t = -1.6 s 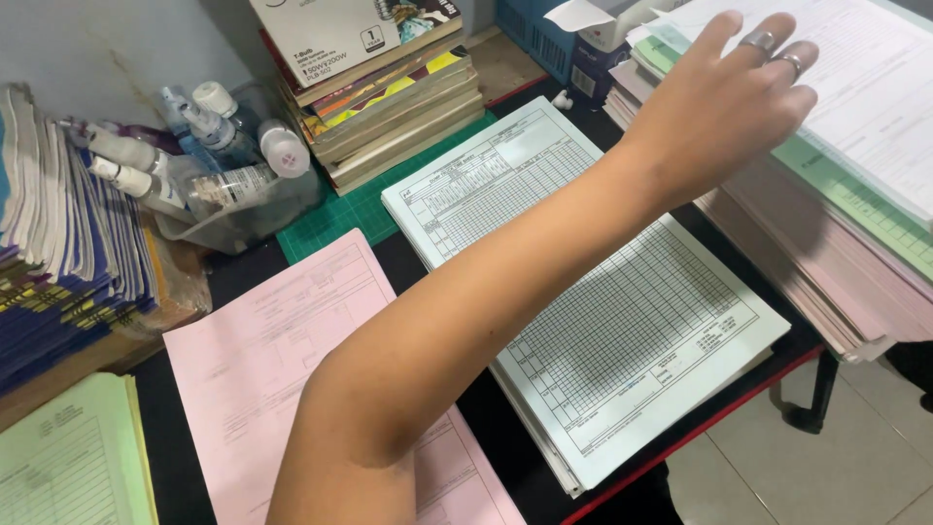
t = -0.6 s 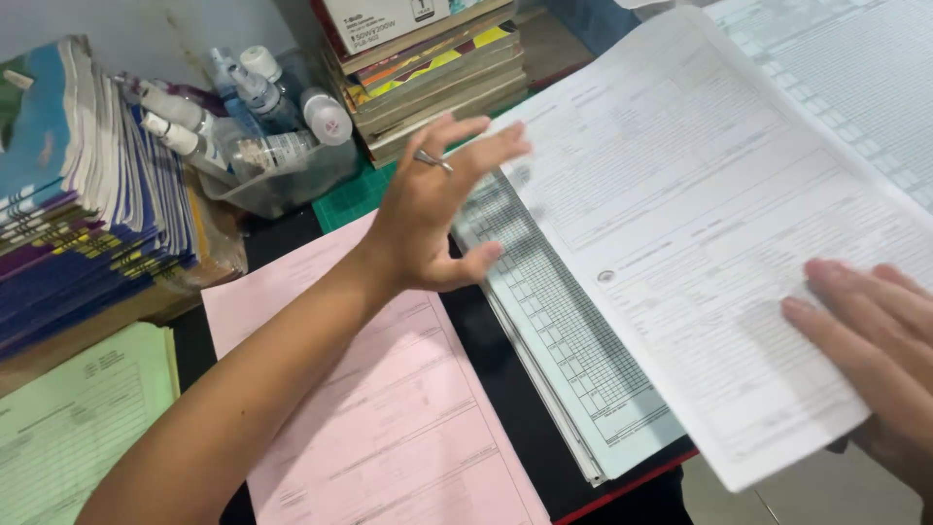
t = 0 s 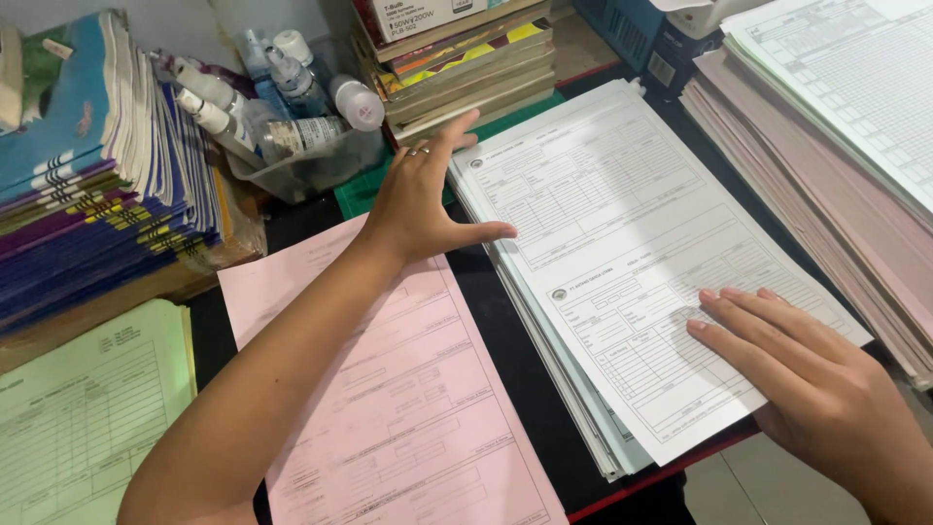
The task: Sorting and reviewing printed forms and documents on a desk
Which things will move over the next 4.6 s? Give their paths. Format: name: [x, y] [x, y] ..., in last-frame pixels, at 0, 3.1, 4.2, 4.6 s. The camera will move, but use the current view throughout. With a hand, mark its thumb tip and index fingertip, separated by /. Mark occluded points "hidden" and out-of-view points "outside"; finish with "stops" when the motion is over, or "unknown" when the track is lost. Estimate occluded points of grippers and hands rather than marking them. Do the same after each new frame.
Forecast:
white two-part form sheet: [641, 262] [647, 327] hidden hidden
pale blue grid sheet: [860, 80] [847, 236] [642, 274] [644, 273]
left hand: [513, 237]/[474, 111] [711, 230]/[707, 200] [477, 270]/[490, 106] [484, 262]/[500, 97]
right hand: [724, 380]/[696, 324] outside [704, 414]/[675, 355] [726, 431]/[767, 283]

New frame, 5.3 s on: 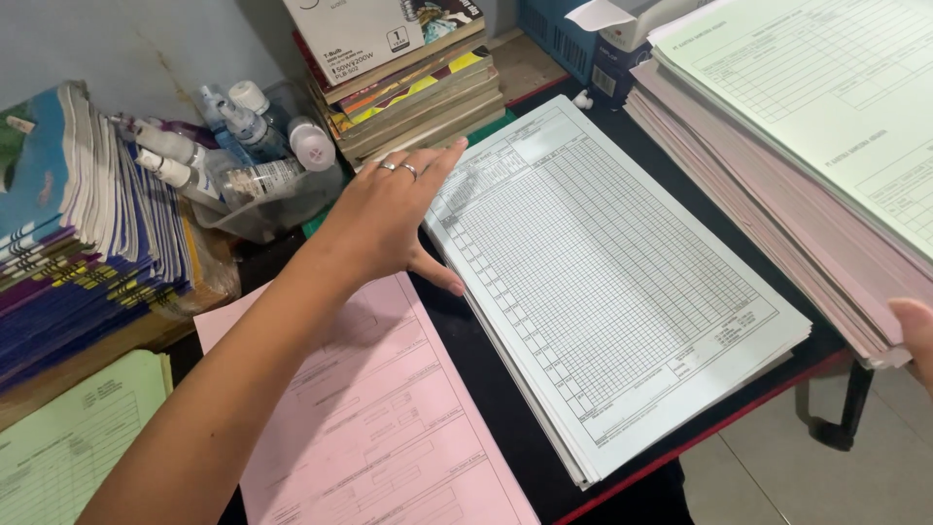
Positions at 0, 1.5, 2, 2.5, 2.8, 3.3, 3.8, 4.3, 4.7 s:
pale blue grid sheet: [601, 277] [616, 211] stops
green form with two tables: [831, 102] hidden outside [714, 263] [498, 328] outside outside outside outside
left hand: [459, 299]/[459, 139] [735, 243]/[807, 165] [822, 191]/[836, 190] [584, 251]/[599, 250] [364, 379]/[380, 367] outside outside outside outside

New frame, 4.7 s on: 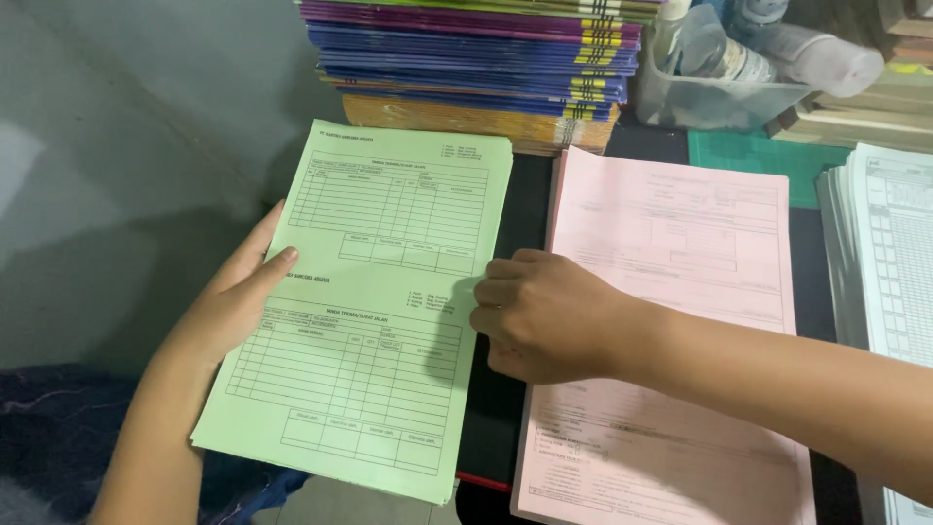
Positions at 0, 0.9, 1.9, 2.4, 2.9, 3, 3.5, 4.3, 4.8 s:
pale blue grid sheet: [901, 270] [901, 270] outside outside outside outside outside outside hidden
green form with two tables: [372, 295] [752, 198] stops
left hand: [297, 264]/[296, 202] [730, 399]/[875, 241] [827, 302]/outside [797, 284]/outside [921, 303]/outside outside [821, 318]/outside [849, 282]/outside [845, 277]/outside
right hand: [493, 337]/[512, 335] outside outside unknown

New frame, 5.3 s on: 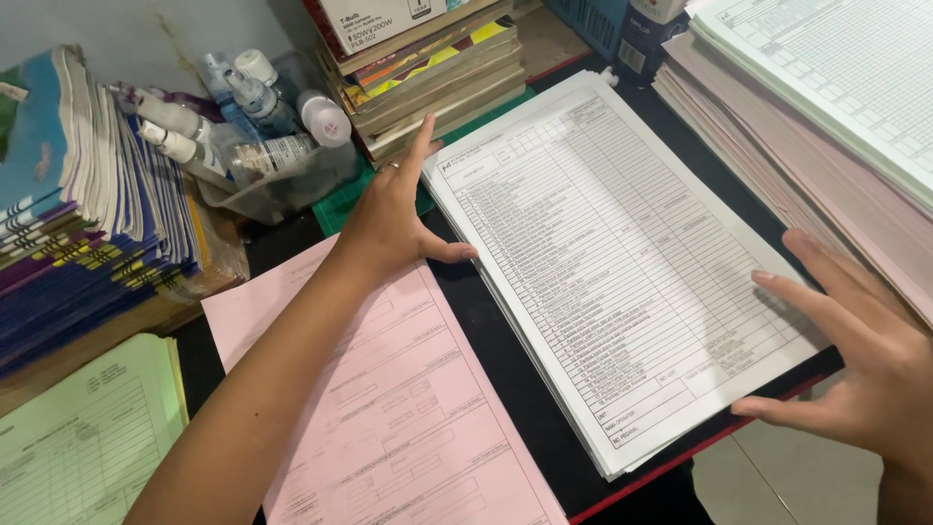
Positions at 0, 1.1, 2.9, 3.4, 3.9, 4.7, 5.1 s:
white checklist sheet: [620, 265] [641, 270] [628, 273] [628, 273] [628, 273] [628, 273] hidden
pale blue grid sheet: [838, 80] [838, 80] [838, 80] [811, 122] [784, 164] [615, 248] [615, 246]
left hand: [482, 255]/[428, 113] [572, 113]/[543, 108] [461, 239]/[488, 129] [472, 255]/[517, 159] [397, 271]/[422, 221] [424, 224]/[440, 122] [438, 215]/[452, 128]
right hand: [735, 408]/[766, 274] [723, 426]/[762, 287] unknown

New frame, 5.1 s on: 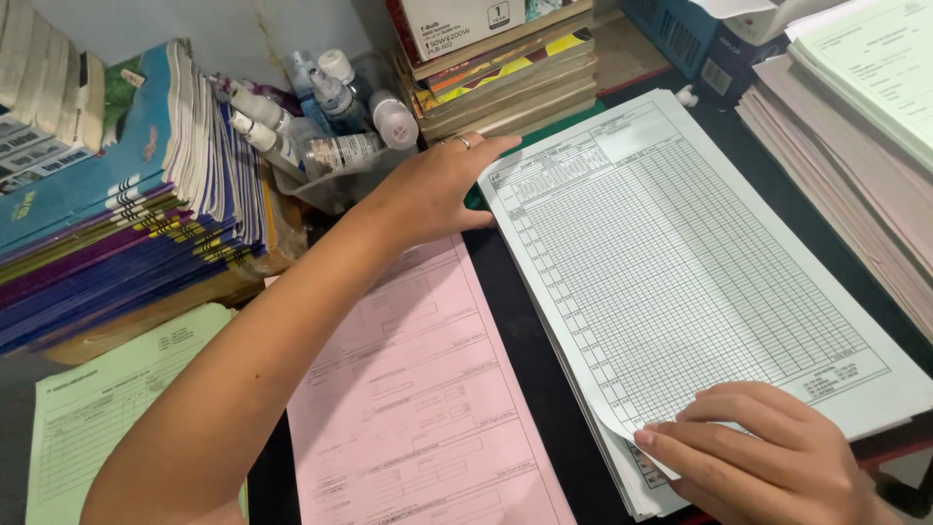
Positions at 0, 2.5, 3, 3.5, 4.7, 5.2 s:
pale blue grid sheet: [682, 277] [686, 304] stops
green four-panel form: [882, 66] [919, 165] [906, 190] [870, 263] outside outside
left hand: [495, 223]/[519, 137] [522, 273]/[568, 219] [532, 277]/[539, 208] [645, 307]/[637, 238] outside outside
right hand: [661, 458]/[645, 440] outside unknown

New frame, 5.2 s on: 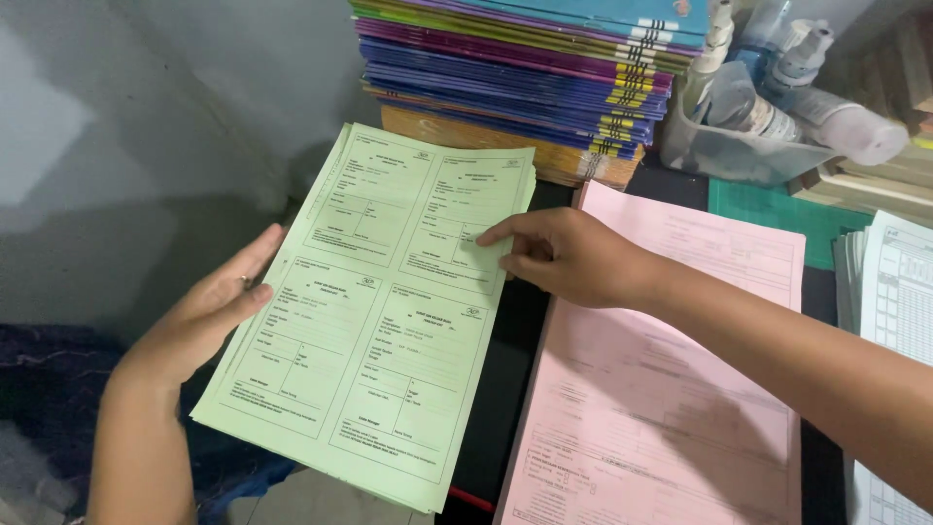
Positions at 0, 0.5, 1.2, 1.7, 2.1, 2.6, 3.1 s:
left hand: [273, 290]/[274, 230] [302, 306]/[292, 230] [306, 304]/[290, 229] [307, 305]/[293, 229] [306, 306]/[292, 230] [310, 301]/[293, 228] [303, 301]/[253, 176]
right hand: [503, 260]/[480, 249] [531, 271]/[514, 291] [503, 380]/[514, 388] [532, 247]/[548, 262] [564, 178]/[558, 199] [465, 471]/[497, 457] [658, 444]/[641, 393]

